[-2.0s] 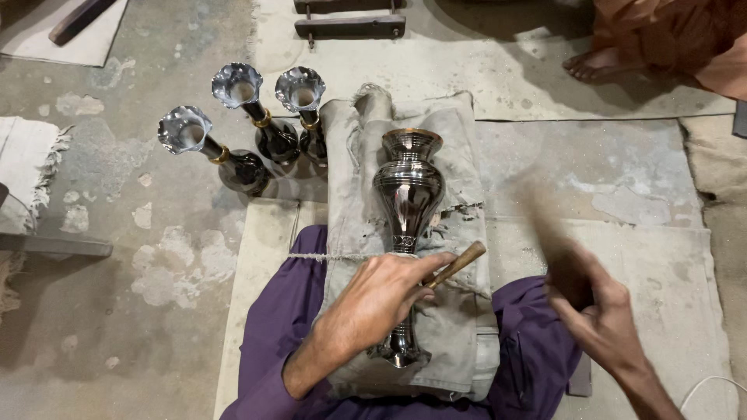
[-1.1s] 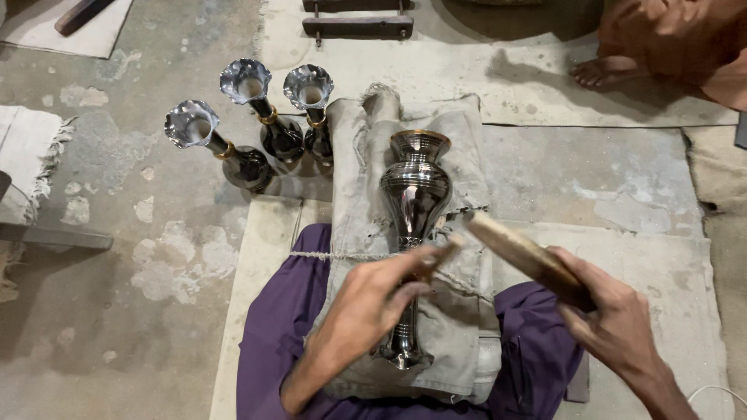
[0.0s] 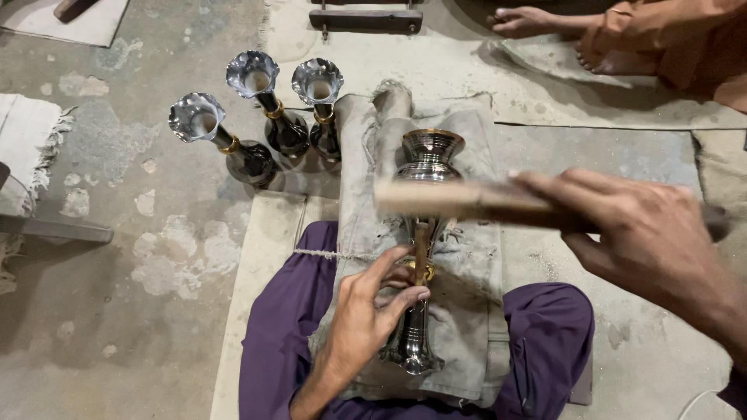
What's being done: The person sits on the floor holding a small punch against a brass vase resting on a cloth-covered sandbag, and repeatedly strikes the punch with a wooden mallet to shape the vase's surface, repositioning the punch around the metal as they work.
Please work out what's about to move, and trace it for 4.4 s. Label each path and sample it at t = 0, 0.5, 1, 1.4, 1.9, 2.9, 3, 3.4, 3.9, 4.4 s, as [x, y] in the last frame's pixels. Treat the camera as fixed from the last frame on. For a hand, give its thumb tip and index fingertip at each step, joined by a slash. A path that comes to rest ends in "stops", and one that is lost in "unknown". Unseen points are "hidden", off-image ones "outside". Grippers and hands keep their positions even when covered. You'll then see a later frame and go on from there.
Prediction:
flat wooden mallet: [549, 208] [541, 208] [546, 210] [544, 233] [548, 220] [542, 191] [521, 178] [544, 191] [554, 209] [551, 235]
small punch: [420, 254] [411, 260] [412, 266] [411, 261] [422, 263] [391, 269] [389, 269] [391, 270] [410, 268] [411, 270]
left hand: [423, 290]/[414, 248] [414, 291]/[402, 246] [420, 296]/[406, 253] [416, 297]/[405, 249] [418, 297]/[414, 253] [409, 298]/[387, 261] [407, 297]/[383, 262] [411, 299]/[387, 263] [417, 303]/[402, 257] [417, 303]/[402, 256]
right hand: [563, 229]/[533, 183] [552, 225]/[524, 178] [572, 228]/[543, 171] [588, 255]/[554, 209] [577, 245]/[532, 190] [547, 202]/[485, 181] [536, 188]/[475, 153] [551, 204]/[487, 176] [568, 232]/[534, 218] [572, 262]/[524, 213]

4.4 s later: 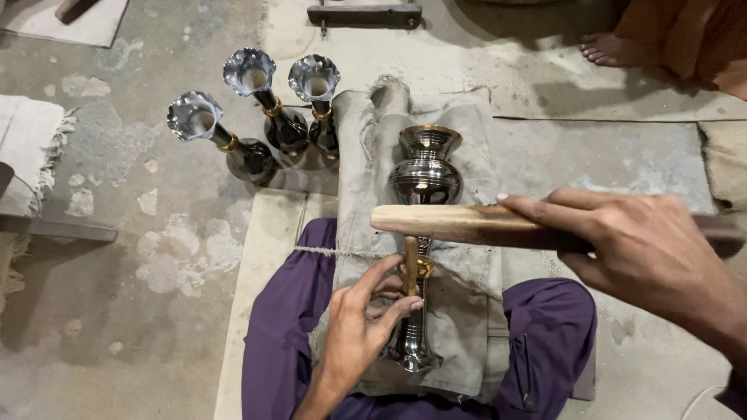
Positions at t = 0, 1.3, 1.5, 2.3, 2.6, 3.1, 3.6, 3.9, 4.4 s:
flat wooden mallet: [553, 230] [537, 244] [541, 217] [544, 264] [547, 265] [558, 253] [555, 241] [566, 218] [563, 212]
small punch: [412, 266] [420, 260] [422, 262] [451, 274] [456, 279] [444, 272] [442, 272] [439, 271] [432, 273]
left hand: [418, 299]/[403, 252] [418, 296]/[413, 248] [418, 298]/[415, 249] [434, 304]/[444, 261] [429, 311]/[448, 268] [433, 305]/[438, 256] [428, 307]/[433, 262] [428, 308]/[432, 260] [426, 309]/[426, 260]
right hand: [575, 256]/[526, 207] [552, 266]/[522, 214] [545, 265]/[537, 191] [566, 288]/[552, 243] [569, 293]/[566, 249] [574, 281]/[568, 233] [578, 279]/[573, 223] [571, 275]/[569, 215] [567, 279]/[563, 219]

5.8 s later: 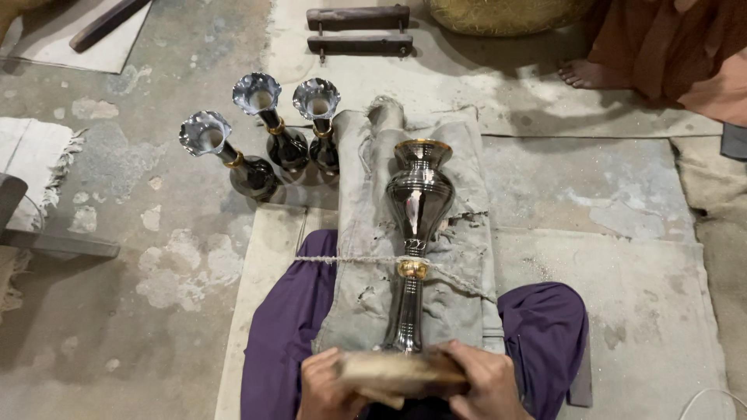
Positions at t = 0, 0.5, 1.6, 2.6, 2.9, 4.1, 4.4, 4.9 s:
flat wooden mallet: [416, 373] [430, 362] [554, 252] [533, 227] [545, 206] [547, 182] [534, 180] [534, 185]
small punch: [381, 397] [379, 393] [398, 242] [428, 252] [429, 253] [406, 254] [407, 256] [413, 257]
left hand: [366, 381]/[360, 376] [387, 375]/[372, 368] [410, 273]/[390, 227] [428, 287]/[423, 245] [427, 289]/[422, 246] [420, 289]/[399, 248] [421, 290]/[402, 250] [422, 293]/[407, 252]
right hand: [456, 386]/[438, 346] [455, 378]/[453, 347] [530, 305]/[541, 245] [555, 257]/[542, 204] [571, 243]/[548, 179] [552, 200]/[504, 174] [540, 200]/[489, 156] [565, 210]/[520, 152]

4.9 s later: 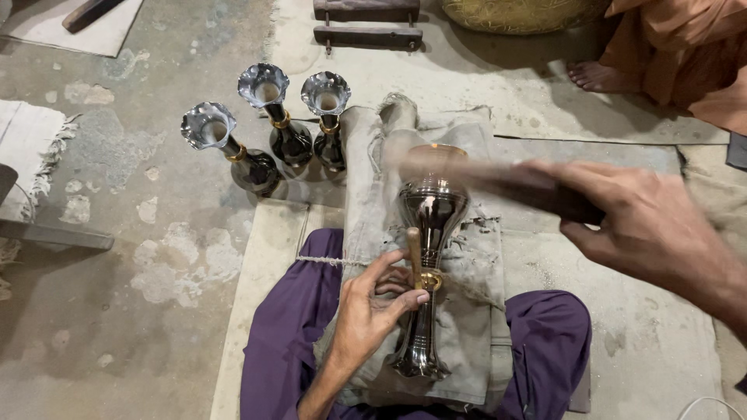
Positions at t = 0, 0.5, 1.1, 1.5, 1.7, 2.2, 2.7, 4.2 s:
flat wooden mallet: [543, 190] [553, 222] [552, 206] [570, 244] [571, 248] [580, 221] [567, 239] [558, 236]
small punch: [416, 258] [420, 257] [431, 258] [441, 258] [442, 261] [440, 261] [441, 264] [407, 260]
left hand: [425, 296]/[410, 253] [423, 286]/[415, 245] [431, 293]/[422, 249] [435, 293]/[432, 250] [432, 296]/[436, 253] [432, 295]/[435, 251] [433, 300]/[434, 256] [420, 296]/[406, 251]
right hand: [573, 217]/[530, 156] [574, 250]/[535, 195] [571, 251]/[551, 173] [588, 268]/[568, 220] [581, 265]/[564, 224] [593, 266]/[594, 202] [593, 271]/[580, 220] [563, 264]/[545, 207]

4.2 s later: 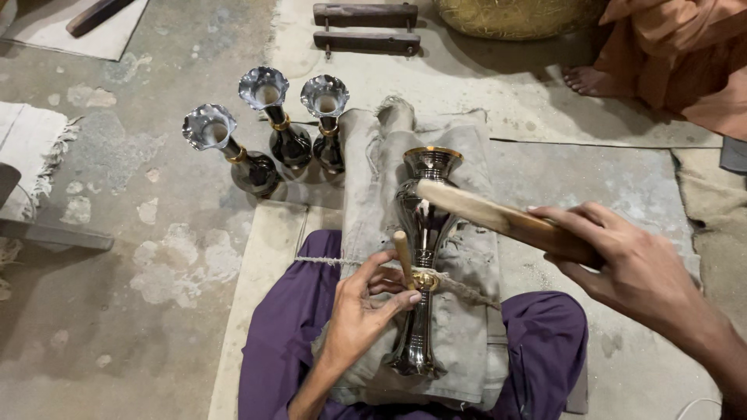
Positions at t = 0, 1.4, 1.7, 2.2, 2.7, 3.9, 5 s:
flat wooden mallet: [554, 237] [489, 290] [438, 356] [444, 325] [547, 278] [555, 212] [537, 193]
small punch: [405, 261] [352, 274] [358, 283] [368, 280] [422, 260] [426, 261] [392, 262]
left hand: [418, 296]/[404, 252] [380, 299]/[354, 265] [391, 313]/[354, 273] [396, 311]/[374, 271] [418, 295]/[418, 251] [421, 299]/[417, 256] [411, 294]/[390, 255]
right hand: [559, 265]/[541, 208] [505, 338]/[490, 292] [448, 374]/[452, 346] [442, 378]/[440, 332] [478, 331]/[486, 313] [576, 253]/[558, 180] [536, 206]/[478, 185]

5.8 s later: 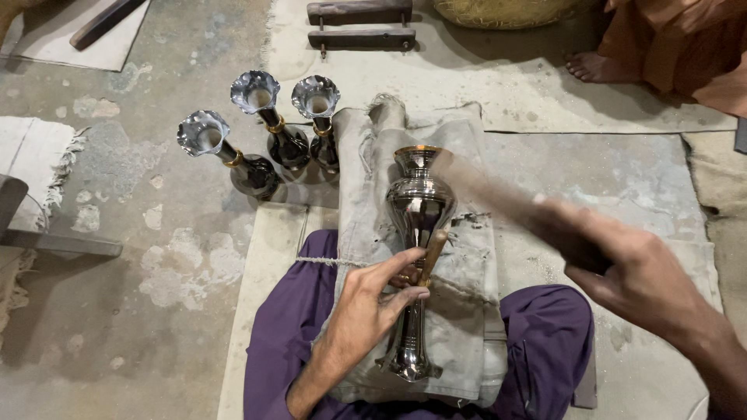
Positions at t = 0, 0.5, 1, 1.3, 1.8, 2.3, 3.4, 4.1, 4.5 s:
flat wooden mallet: [551, 226] [554, 252] [554, 260] [578, 243] [546, 213] [520, 197] [543, 227] [523, 265] [545, 275]
small punch: [431, 259] [440, 266] [450, 277] [452, 284] [424, 266] [405, 265] [398, 274] [430, 277] [433, 279]
left hand: [428, 296]/[422, 252] [431, 297]/[430, 255] [428, 305]/[447, 264] [425, 309]/[447, 271] [420, 304]/[416, 260] [410, 298]/[396, 257] [408, 304]/[393, 263] [421, 310]/[421, 266] [422, 310]/[423, 268]
right hand: [563, 274]/[543, 203] [571, 277]/[547, 225] [571, 275]/[560, 234] [573, 274]/[578, 226] [564, 248]/[547, 186] [543, 220]/[500, 161] [550, 223]/[491, 206] [531, 297]/[507, 238] [554, 297]/[544, 245]

